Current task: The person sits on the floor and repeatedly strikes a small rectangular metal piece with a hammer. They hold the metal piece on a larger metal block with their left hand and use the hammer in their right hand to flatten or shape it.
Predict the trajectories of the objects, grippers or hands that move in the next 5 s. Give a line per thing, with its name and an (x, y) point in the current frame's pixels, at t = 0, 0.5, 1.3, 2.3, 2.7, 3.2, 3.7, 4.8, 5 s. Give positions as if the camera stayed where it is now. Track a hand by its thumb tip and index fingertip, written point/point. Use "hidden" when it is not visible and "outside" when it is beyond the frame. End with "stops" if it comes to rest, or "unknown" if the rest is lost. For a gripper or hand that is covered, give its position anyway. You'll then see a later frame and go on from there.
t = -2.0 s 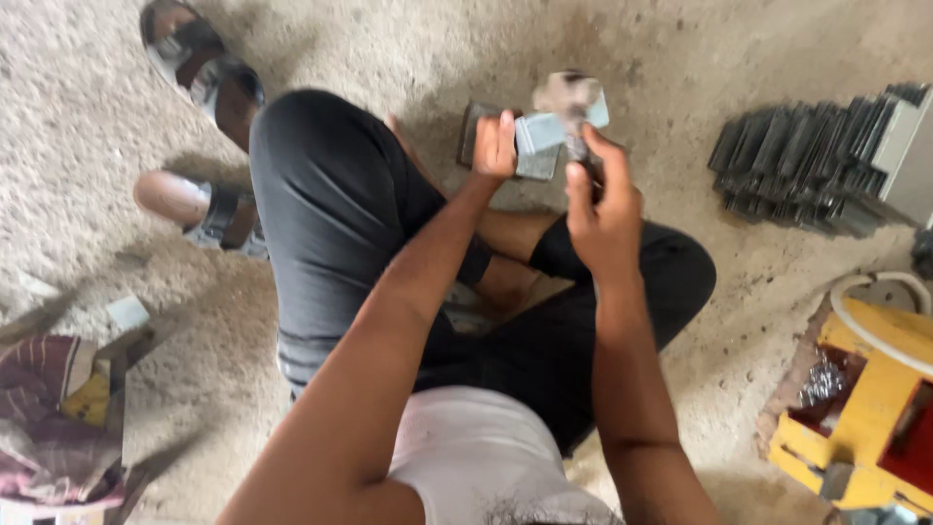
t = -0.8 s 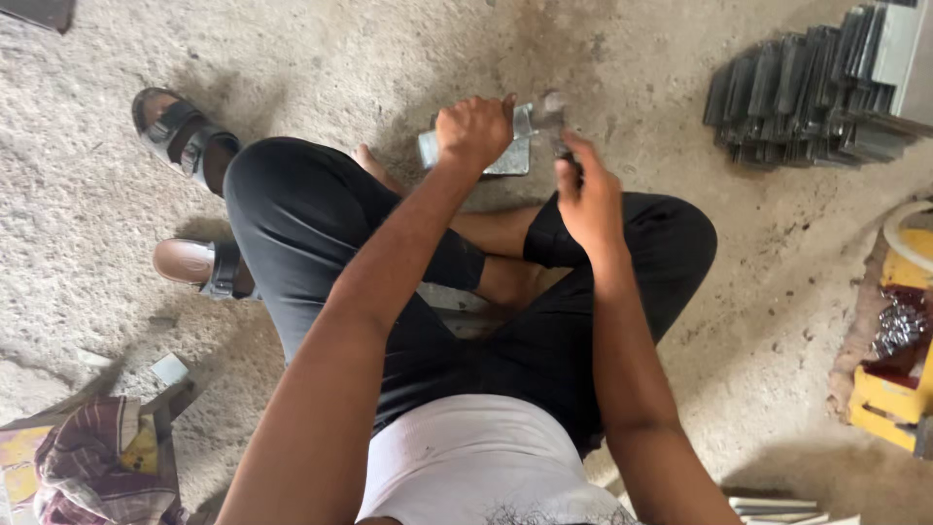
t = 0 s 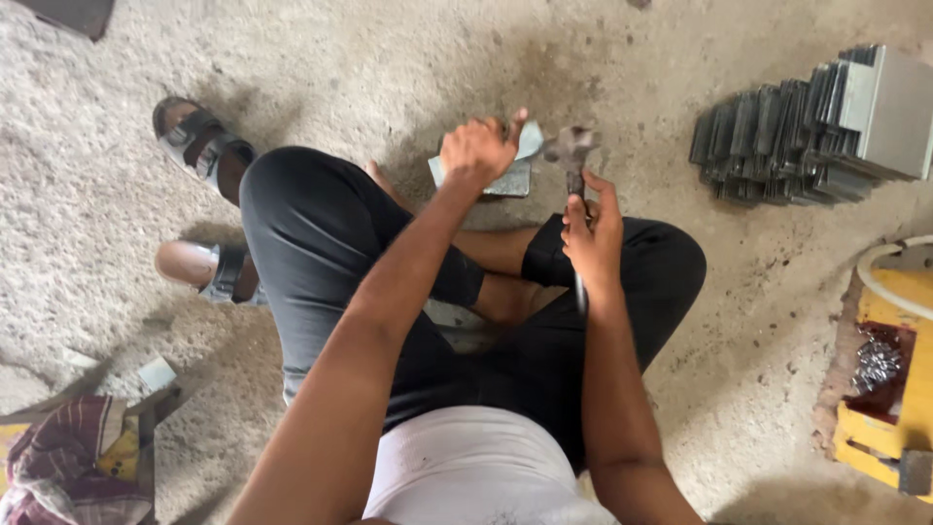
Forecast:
ball-peen hammer: (574, 181) (520, 191) (592, 206) (582, 163) (681, 181) (584, 145) (595, 161) (540, 182) (558, 150)
folded rectangular sheet-metal piece: (487, 155) (524, 137) (473, 180) (480, 179) (478, 150) (470, 143) (514, 122) (465, 150) (467, 146)
left hand: (517, 120)/(490, 145) (484, 144)/(482, 134) (464, 156)/(464, 135) (480, 152)/(506, 138) (502, 135)/(505, 121) (491, 136)/(493, 132) (479, 145)/(481, 107) (442, 141)/(428, 101) (438, 135)/(440, 84)
right hand: (566, 194)/(578, 172) (537, 217)/(549, 188) (586, 229)/(602, 204) (564, 184)/(576, 163) (648, 203)/(679, 183) (586, 167)/(600, 147) (581, 202)/(605, 174) (535, 184)/(551, 163) (551, 183)/(563, 161)

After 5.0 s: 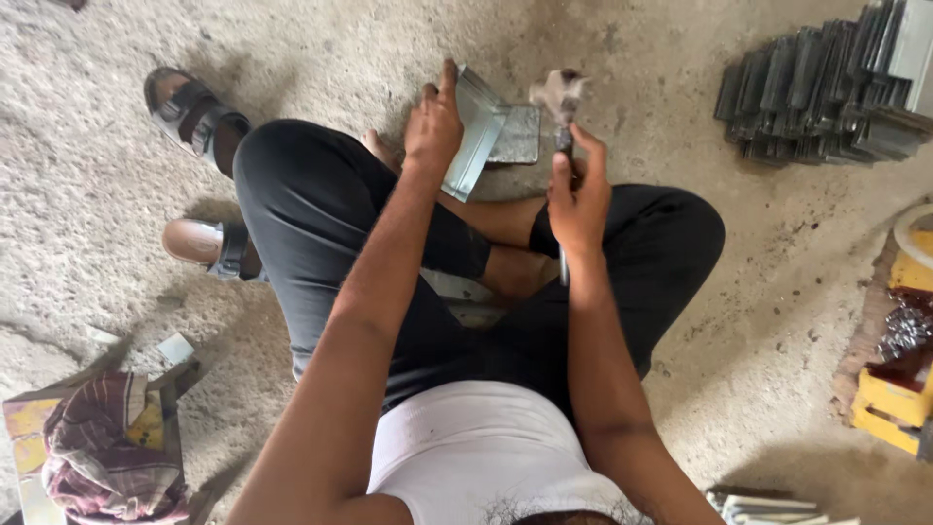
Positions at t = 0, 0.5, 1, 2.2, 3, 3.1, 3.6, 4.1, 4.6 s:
ball-peen hammer: (564, 134) (547, 139) (538, 160) (529, 160) (568, 185) (589, 177) (552, 190) (634, 250) (554, 235)
folded rectangular sheet-metal piece: (471, 133) (472, 135) (472, 147) (475, 90) (464, 134) (452, 138) (466, 133) (534, 123) (509, 118)
left hand: (441, 123)/(439, 68) (447, 121)/(451, 70) (447, 126)/(447, 86) (461, 112)/(485, 59) (501, 152)/(488, 141) (496, 121)/(479, 123) (499, 101)/(477, 115) (489, 123)/(495, 118) (507, 119)/(505, 113)
right hand: (558, 169)/(569, 145) (546, 159)/(555, 139) (541, 168)/(553, 151) (526, 177)/(538, 153) (560, 188)/(574, 168) (578, 189)/(596, 168) (535, 216)/(547, 193) (602, 256)/(627, 231) (556, 246)/(566, 221)

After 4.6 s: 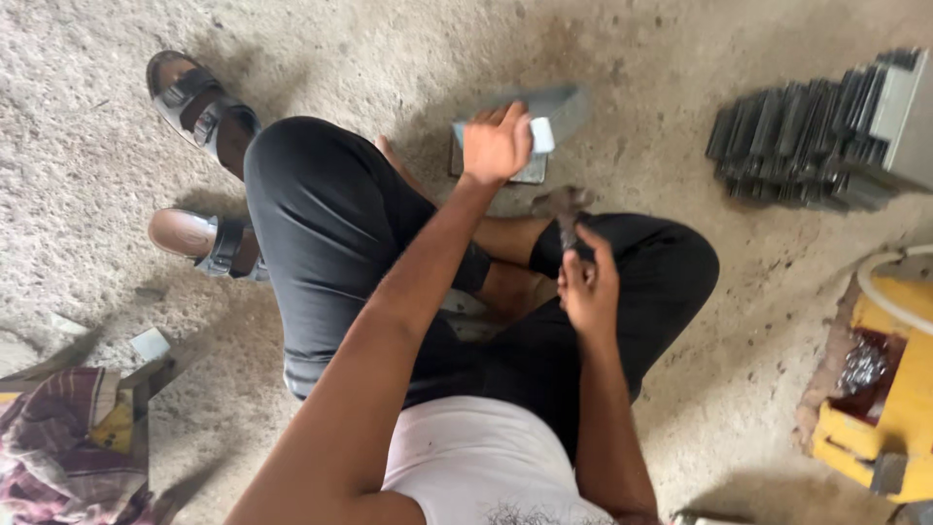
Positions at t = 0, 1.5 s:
ball-peen hammer: (569, 238) (510, 167)
left hand: (522, 122)/(521, 115) (384, 79)/(369, 56)
right hand: (567, 249)/(577, 226) (536, 149)/(541, 135)

